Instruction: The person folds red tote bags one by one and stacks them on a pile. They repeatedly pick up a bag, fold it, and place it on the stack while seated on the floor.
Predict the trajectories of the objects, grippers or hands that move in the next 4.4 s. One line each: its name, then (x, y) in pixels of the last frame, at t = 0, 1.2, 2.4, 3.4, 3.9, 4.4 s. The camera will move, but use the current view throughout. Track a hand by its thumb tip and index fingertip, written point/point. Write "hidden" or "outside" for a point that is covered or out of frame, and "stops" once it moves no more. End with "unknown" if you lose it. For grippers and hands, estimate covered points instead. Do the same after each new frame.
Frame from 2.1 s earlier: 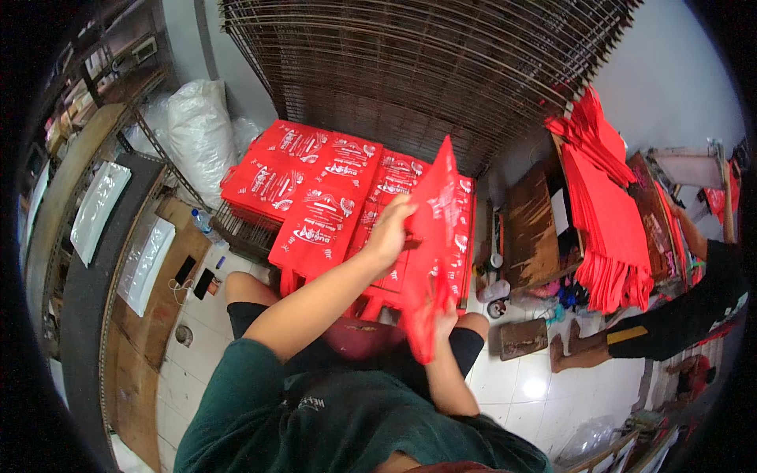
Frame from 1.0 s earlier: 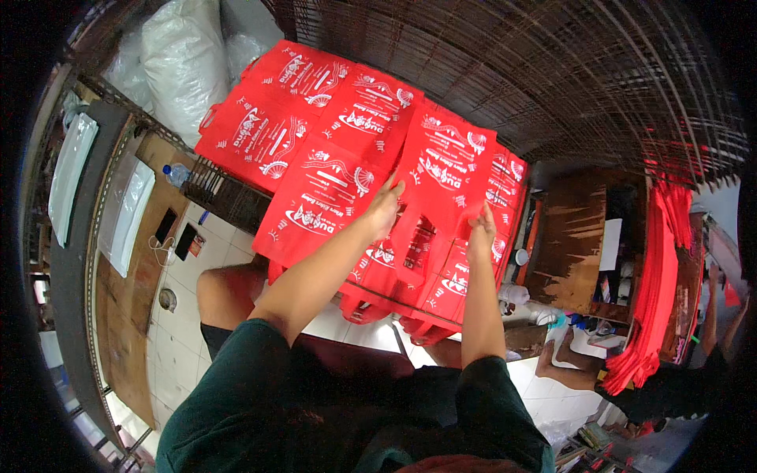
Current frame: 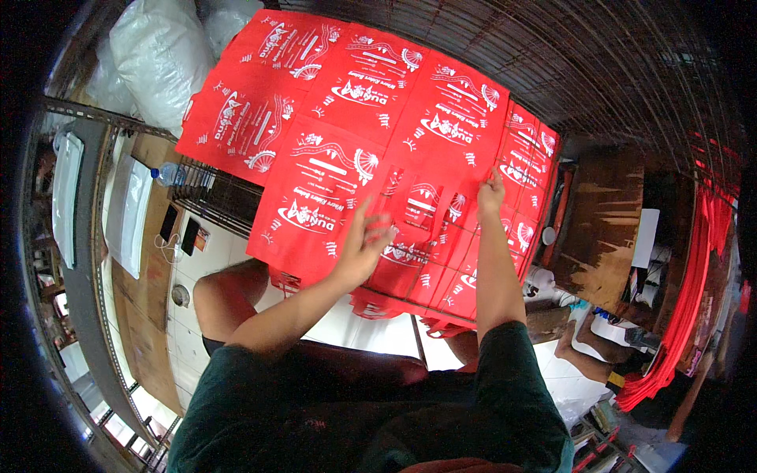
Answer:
red printed tote bag: hidden hidden hidden (693, 342) (588, 458) (469, 362)
left hand: (393, 234)/(371, 199) (376, 375)/(373, 358) (375, 389)/(352, 379) (440, 405)/(424, 396) outside/(594, 449) (485, 410)/(516, 341)
right hand: (481, 186)/(493, 167) (450, 263)/(457, 248) (604, 402)/(622, 389) (676, 388)/(683, 374) outside/(589, 443) (499, 377)/(486, 351)

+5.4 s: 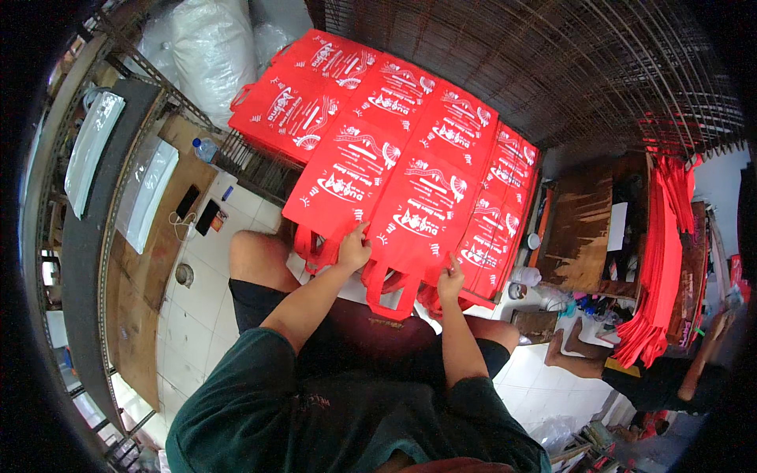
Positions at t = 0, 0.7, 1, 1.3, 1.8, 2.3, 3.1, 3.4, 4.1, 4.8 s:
red printed tote bag: hidden hidden hidden hidden hidden hidden hidden hidden (671, 285) (616, 330)
left hand: (368, 241)/(366, 223) (368, 242)/(363, 227) (387, 307)/(379, 300) (384, 303)/(376, 297) (378, 294)/(369, 287) (334, 300)/(340, 272) (369, 331)/(364, 306) (365, 333)/(351, 312) (369, 322)/(353, 311) (586, 335)/(597, 311)
right hand: (444, 269)/(450, 253) (442, 271)/(446, 262) (398, 309)/(400, 306) (394, 306)/(399, 306) (390, 301)/(399, 299) (423, 295)/(426, 285) (517, 299)/(521, 285) (665, 319)/(664, 310) (674, 337)/(669, 320) (575, 337)/(566, 320)

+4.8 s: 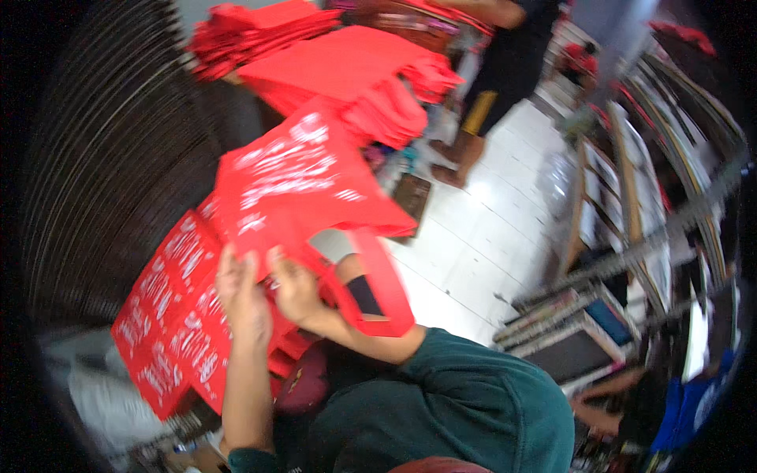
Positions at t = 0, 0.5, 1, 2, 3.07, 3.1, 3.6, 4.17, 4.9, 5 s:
red printed tote bag: (302, 183) (248, 320) (235, 298) (230, 213) (222, 213) stops
left hand: (250, 256)/(240, 234) (223, 355)/(216, 339) (221, 312)/(212, 289) (236, 257)/(226, 252) (235, 285)/(216, 281) (240, 298)/(221, 292) (327, 382)/(323, 396) (323, 377)/(322, 387) stops
right hand: (271, 256)/(260, 259) (321, 286)/(304, 297) (313, 247)/(311, 261) (281, 210)/(277, 204) (289, 228)/(289, 219) (293, 234)/(293, 224) (314, 330)/(305, 323) (308, 302)/(306, 293) (373, 95)/(367, 91) (408, 62)/(395, 69)

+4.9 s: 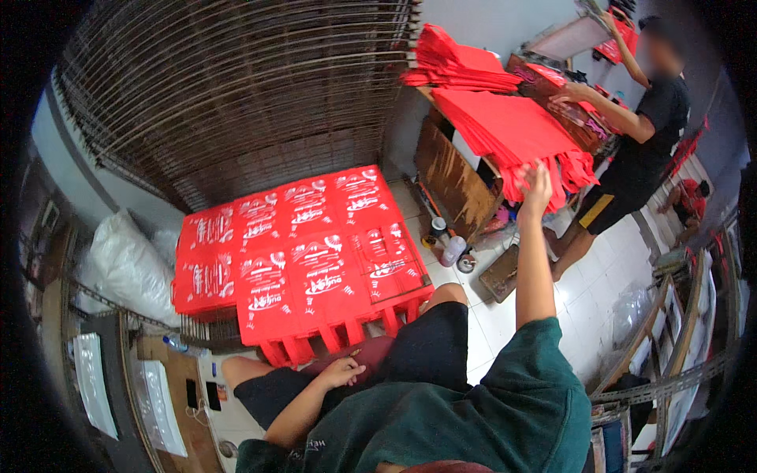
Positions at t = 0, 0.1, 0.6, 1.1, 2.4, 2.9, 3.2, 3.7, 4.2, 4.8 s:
red printed tote bag: hidden hidden (531, 122) (430, 230) (391, 263) (390, 263) stops
wire drying rack shelf: hidden hidden hidden hidden hidden hidden hidden hidden (272, 137) (260, 152)
left hand: (364, 367)/(358, 373) (366, 367)/(359, 372) (384, 362)/(373, 362) (417, 242)/(417, 222) (372, 303)/(361, 288) (372, 304)/(361, 290) (373, 303)/(360, 290) (317, 147)/(306, 123) (288, 103)/(282, 67) (306, 113)/(278, 92)
right hand: (541, 165)/(535, 160) (570, 151)/(556, 152) (575, 148)/(563, 144) (442, 257)/(428, 242) (436, 282)/(434, 279) (435, 279)/(434, 275) (435, 280)/(436, 274) (466, 280)/(471, 271) (463, 282)/(468, 277) (460, 279)/(465, 276)

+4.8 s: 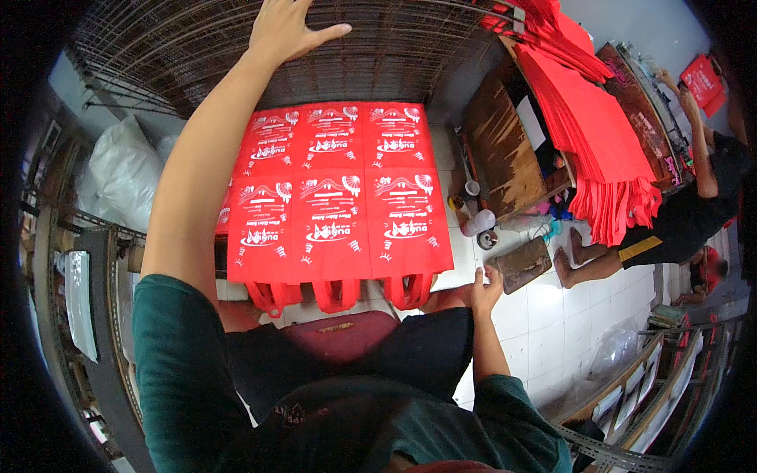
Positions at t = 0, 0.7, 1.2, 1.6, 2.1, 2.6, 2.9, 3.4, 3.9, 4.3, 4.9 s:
wire drying rack shelf: (284, 65) (316, 167) (314, 190) (306, 186) stops
red printed tote bag: hidden hidden hidden hidden hidden hidden hidden (656, 119) (625, 127) (622, 143) (375, 290)
left hand: (346, 26)/outside (337, 261)/(327, 251) (349, 288)/(335, 266) (350, 360)/(347, 333) (350, 322)/(342, 314) (333, 318)/(316, 313) (336, 323)/(320, 313) (340, 357)/(333, 330) (348, 341)/(342, 330) (323, 251)/(308, 201) (260, 205)/(287, 179)
right hand: (480, 271)/(486, 268) (481, 267)/(485, 265) (480, 266)/(485, 264) (481, 263)/(485, 262) (477, 258)/(482, 257) (472, 258)/(476, 257) (500, 265)/(494, 252) (667, 190)/(638, 176) (656, 154)/(655, 151) (671, 137)/(668, 114) (519, 126)/(470, 76)

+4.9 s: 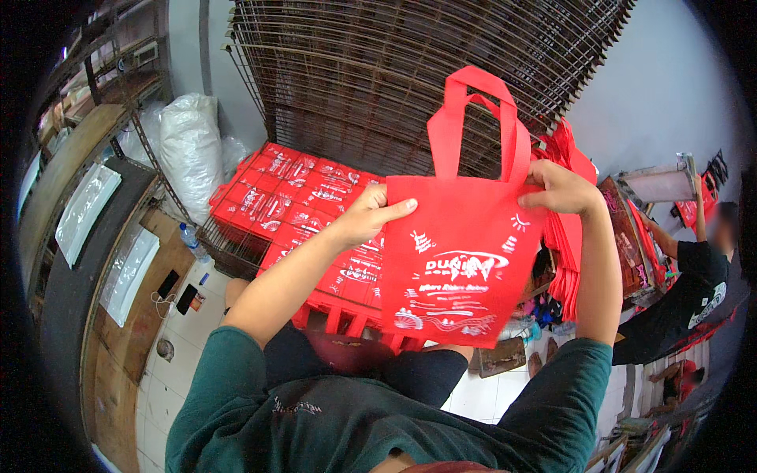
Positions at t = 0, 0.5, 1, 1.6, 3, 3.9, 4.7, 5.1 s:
red printed tote bag: (455, 260) (374, 226) (320, 272) (275, 154) (286, 165) stops
left hand: (416, 202)/(428, 199) (356, 181)/(364, 181) (282, 246)/(290, 241) (210, 159)/(221, 155) (294, 214)/(295, 216) (287, 208)/(286, 212) (306, 262)/(305, 262) (305, 305)/(306, 308)
right hand: (527, 204)/(513, 183) (412, 312)/(381, 321) (390, 314)/(375, 301) (323, 197)/(327, 181) (322, 182)/(329, 174) (335, 198)/(340, 182) (601, 289)/(601, 288) (628, 289)/(608, 284)

